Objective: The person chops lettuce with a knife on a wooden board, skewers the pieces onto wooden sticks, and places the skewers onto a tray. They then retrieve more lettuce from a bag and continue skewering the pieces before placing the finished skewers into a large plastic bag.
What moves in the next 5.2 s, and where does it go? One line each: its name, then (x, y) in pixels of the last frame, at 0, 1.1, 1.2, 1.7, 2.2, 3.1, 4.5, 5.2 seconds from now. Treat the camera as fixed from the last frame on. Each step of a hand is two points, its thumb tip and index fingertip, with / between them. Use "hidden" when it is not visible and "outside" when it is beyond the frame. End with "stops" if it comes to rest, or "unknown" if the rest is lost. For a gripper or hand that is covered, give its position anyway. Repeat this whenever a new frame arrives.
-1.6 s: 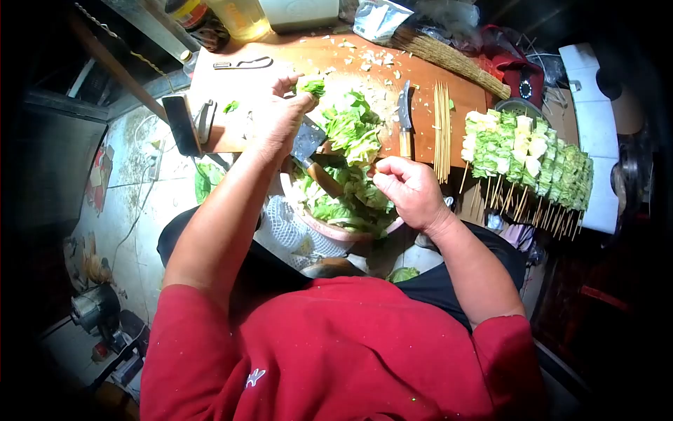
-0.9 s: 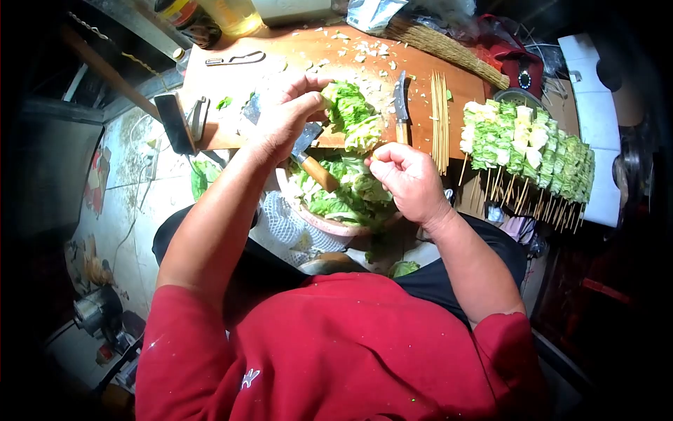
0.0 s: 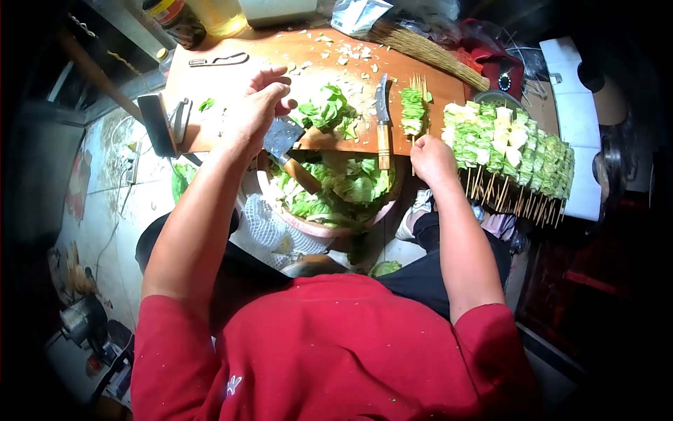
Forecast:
cleaver with wooden handle: (282, 140) (277, 124) (304, 97) (336, 122) (334, 116) (329, 108) (356, 97) (355, 93)
bunch of lettuce leaves: (323, 111) (323, 111) (323, 111) (327, 106) (329, 103) (325, 101) (332, 97) (332, 98)
left hand: (284, 86)/(286, 72) (218, 54)/(217, 41) (230, 52)/(229, 39) (309, 104)/(292, 93) (315, 94)/(310, 95) (310, 96)/(302, 101) (322, 96)/(308, 85) (325, 93)/(312, 92)
right hand: (417, 146)/(418, 147) (300, 175)/(302, 151) (319, 167)/(316, 145) (355, 170)/(361, 161) (355, 163)/(363, 147) (346, 146)/(349, 134) (369, 143)/(373, 132) (375, 135)/(372, 133)

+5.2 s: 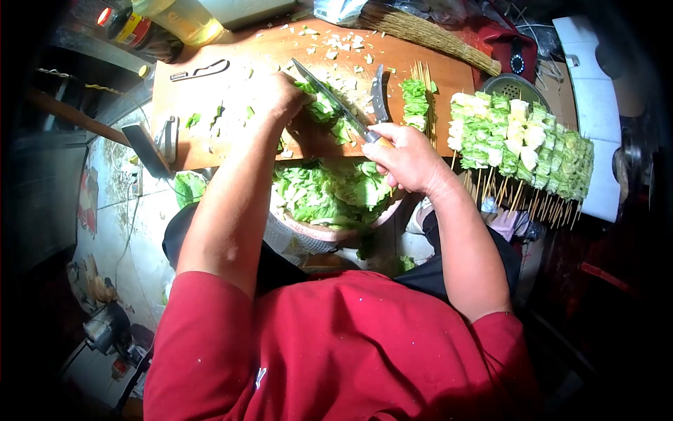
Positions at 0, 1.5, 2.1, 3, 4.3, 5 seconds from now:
cleaver with wooden handle: (339, 103) (323, 145) (311, 155) (301, 143) (338, 142) (340, 143)
bunch of lettuce leaves: (319, 104) (306, 128) (305, 127) (295, 128) (313, 125) (314, 120)
left hand: (314, 96)/(300, 95) (290, 120)/(284, 129) (296, 123)/(287, 135) (272, 113)/(272, 117) (312, 119)/(303, 114) (307, 114)/(300, 114)
right hand: (366, 148)/(365, 143) (343, 183)/(343, 170) (333, 192)/(337, 177) (323, 184)/(325, 161) (348, 185)/(352, 171) (350, 182)/(352, 182)

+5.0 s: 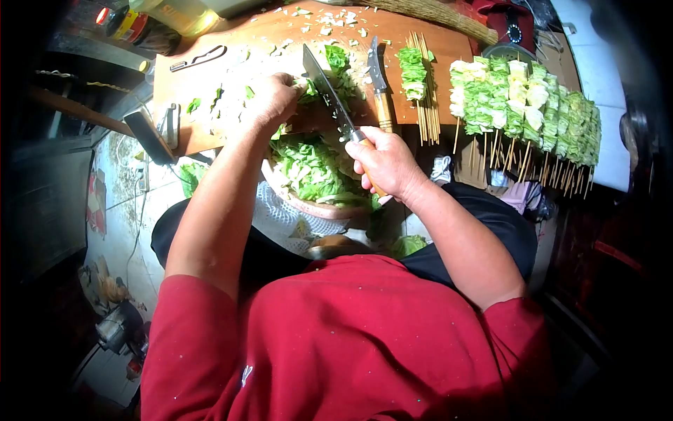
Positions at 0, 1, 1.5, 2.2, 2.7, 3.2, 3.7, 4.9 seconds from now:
cleaver with wooden handle: (331, 98) (323, 89) (334, 72) (271, 139) (250, 184) (304, 111) (269, 110) (269, 110)
wooden skewer with lettuce: (412, 74) (412, 74) (412, 74) (412, 74) (412, 74) (412, 74) (414, 73) (277, 94)
bunch of lettuce leaves: (309, 89) (310, 90) (316, 99) (156, 83) (217, 90) (249, 74) (261, 75) (222, 57)
left hand: (304, 87)/(298, 89) (305, 88)/(296, 87) (312, 104)/(301, 103) (131, 92)/(151, 75) (201, 86)/(213, 86) (230, 67)/(240, 67) (252, 77)/(255, 65) (228, 69)/(214, 45)
right hand: (349, 145)/(352, 148) (344, 142)/(345, 137) (350, 133)/(358, 120) (328, 147)/(329, 128) (352, 169)/(348, 138) (345, 138)/(347, 118) (416, 107)/(417, 113) (329, 152)/(328, 147)

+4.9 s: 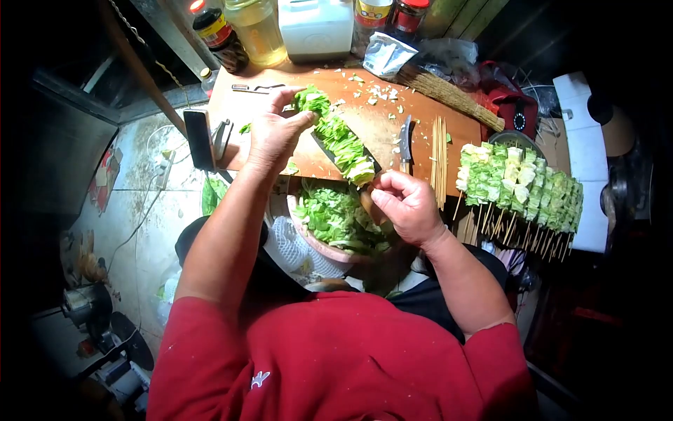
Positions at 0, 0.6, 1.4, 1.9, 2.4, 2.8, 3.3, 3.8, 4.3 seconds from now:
cleaver with wooden handle: (345, 160) (345, 160) (345, 160) (345, 160) (345, 160) (345, 160) (345, 160) (359, 156) (356, 156)
wooden skewer with lettuce: (343, 145) (351, 148) (334, 147) (338, 147) (339, 140) (335, 146) (329, 151) (321, 158) (313, 165)
bunch of lettuce leaves: (311, 102) (331, 114) hidden hidden hidden hidden hidden hidden hidden
left hand: (314, 113)/(307, 89) (318, 115)/(325, 104) (311, 102)/(309, 97) (318, 108)/(317, 105) (323, 103)/(324, 100) (330, 120)/(311, 92) (324, 128)/(307, 119) (318, 143)/(304, 128) (304, 151)/(291, 133)
right hand: (376, 196)/(374, 193) (377, 200)/(377, 196) (347, 185)/(341, 192) (346, 181)/(351, 194) (351, 173)/(350, 183) (354, 196)/(349, 192) (351, 193)/(351, 192) (367, 208)/(373, 179) (360, 201)/(366, 178)

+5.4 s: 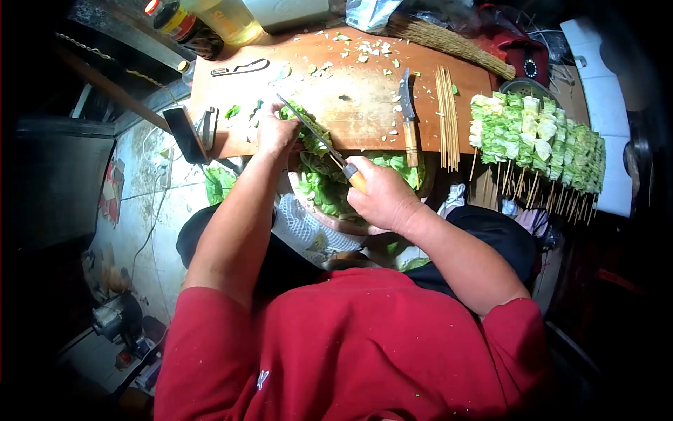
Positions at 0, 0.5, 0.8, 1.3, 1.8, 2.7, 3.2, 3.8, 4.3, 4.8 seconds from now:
cleaver with wooden handle: (319, 137) (314, 127) (314, 124) (306, 118) (349, 100) (337, 115) (332, 107) (327, 106) (346, 99) (337, 116)
wooden skewer with lettuce: (310, 135) (311, 138) (312, 136) (309, 128) (323, 118) (324, 121) (325, 120) (317, 125) (325, 119) (325, 121)
left hand: (307, 119)/(285, 108) (303, 115)/(286, 109) (301, 114)/(286, 108) (298, 119)/(288, 108) (300, 109)/(284, 94) (315, 103)/(298, 97) (313, 105)/(298, 96) (309, 110)/(295, 97) (306, 101)/(291, 88) (314, 104)/(300, 93)
right hand: (355, 189)/(351, 162) (350, 178)/(349, 156) (352, 172)/(351, 155) (337, 161)/(339, 146) (368, 151)/(371, 136) (368, 166)/(371, 150) (361, 156)/(363, 146) (349, 155)/(349, 143) (362, 154)/(368, 142) (360, 174)/(367, 153)

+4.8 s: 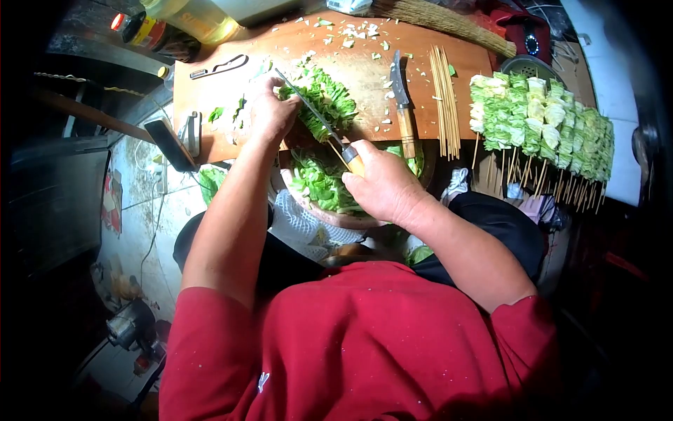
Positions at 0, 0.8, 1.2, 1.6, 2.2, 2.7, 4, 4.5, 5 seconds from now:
cleaver with wooden handle: (318, 116) (320, 109) (318, 106) (316, 102) (320, 99) (310, 113) (325, 90) (319, 120) (323, 102)
left hand: (298, 99)/(282, 88) (299, 95)/(284, 89) (298, 96)/(284, 89) (298, 99)/(280, 94) (278, 95)/(266, 88) (286, 95)/(275, 92) (290, 103)/(269, 91) (310, 115)/(277, 101) (304, 103)/(275, 92)
right hand: (350, 175)/(357, 150) (354, 163)/(360, 149) (353, 159)/(350, 145) (341, 154)/(347, 137) (350, 157)/(356, 141) (353, 166)/(357, 149) (347, 145)/(353, 133) (345, 178)/(352, 155) (342, 160)/(351, 144)

